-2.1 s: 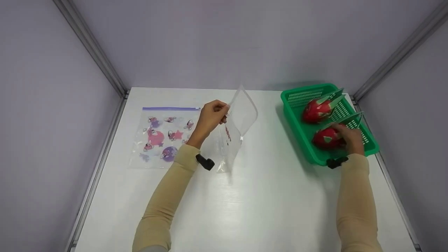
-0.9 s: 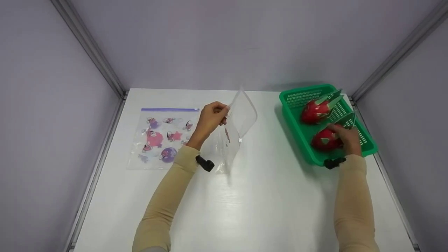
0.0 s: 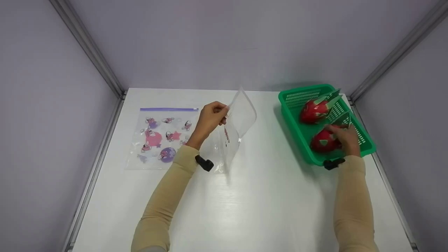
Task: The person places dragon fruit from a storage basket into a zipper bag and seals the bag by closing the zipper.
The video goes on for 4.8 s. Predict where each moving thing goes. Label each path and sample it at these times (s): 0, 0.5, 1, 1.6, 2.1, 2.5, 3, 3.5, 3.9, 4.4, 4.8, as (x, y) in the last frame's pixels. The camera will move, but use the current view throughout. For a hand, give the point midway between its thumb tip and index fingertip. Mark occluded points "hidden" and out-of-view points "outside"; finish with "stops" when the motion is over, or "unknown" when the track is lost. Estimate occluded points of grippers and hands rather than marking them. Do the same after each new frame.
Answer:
red dragon fruit with green leaves: (326, 141) (326, 141) (326, 140) (327, 137) (326, 134) (325, 132) (325, 129) (323, 126) (322, 125) (320, 122) (317, 119)
right hand: (334, 124) (333, 124) (334, 122) (334, 119) (335, 116) (330, 114) (329, 112) (327, 108) (326, 107) (325, 105) (321, 102)

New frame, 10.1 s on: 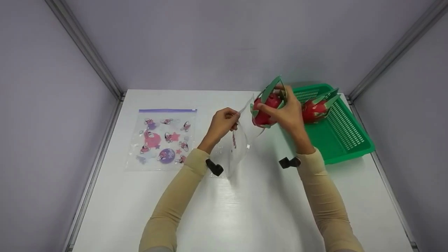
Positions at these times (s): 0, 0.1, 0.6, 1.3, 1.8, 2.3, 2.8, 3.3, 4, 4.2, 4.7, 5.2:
clear zipper bag with pink seal: hidden (240, 139) (238, 140) (237, 142) (236, 143) (235, 145) (234, 148) (233, 150) stops
red dragon fruit with green leaves: hidden (265, 111) (260, 119) (255, 127) (254, 131) (251, 134) (250, 138) (248, 140) (243, 145) stops

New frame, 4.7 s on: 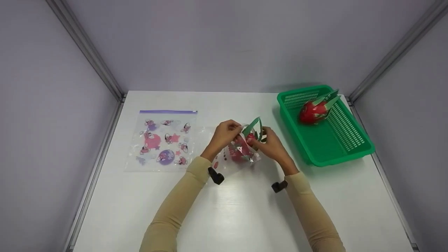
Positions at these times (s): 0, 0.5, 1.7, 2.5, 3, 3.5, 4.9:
clear zipper bag with pink seal: (233, 152) (233, 153) (233, 155) (233, 158) (233, 159) (234, 160) (237, 164)
left hand: (243, 127) (243, 128) (238, 124) (242, 122) (243, 122) (243, 122) (235, 122)
right hand: (255, 133) (255, 146) (257, 157) (259, 160) (260, 161) (261, 159) (266, 145)

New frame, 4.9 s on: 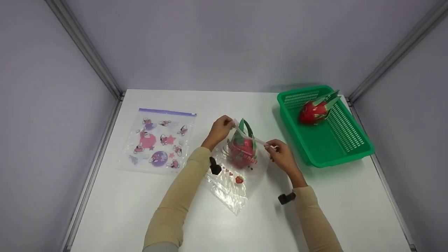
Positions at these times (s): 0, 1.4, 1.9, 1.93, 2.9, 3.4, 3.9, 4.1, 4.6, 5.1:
clear zipper bag with pink seal: (236, 165) (238, 152) (238, 146) (238, 146) (237, 135) (238, 131) stops
red dragon fruit with green leaves: (242, 152) (240, 152) (240, 151) (240, 151) (240, 145) (240, 142) (242, 137) (241, 137) (242, 140) (242, 140)
left hand: (234, 122) (226, 116) (222, 112) (221, 112) (214, 106) (209, 105) (207, 106) stops
right hand: (265, 145) (264, 131) (266, 127) (266, 127) (270, 118) (272, 114) (275, 112) stops

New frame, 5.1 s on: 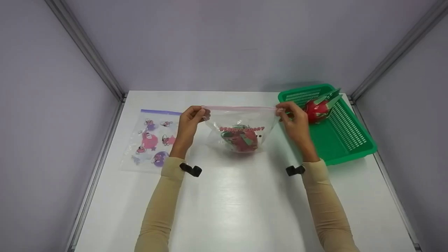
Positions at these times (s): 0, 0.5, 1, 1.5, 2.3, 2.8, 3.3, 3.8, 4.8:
clear zipper bag with pink seal: (240, 130) (239, 130) (238, 129) (238, 132) (246, 137) stops
left hand: (206, 109) (205, 109) (203, 106) (209, 96) (259, 96) (269, 101) (273, 108) (272, 109) (264, 108)
right hand: (277, 108) (276, 112) (273, 110) stops

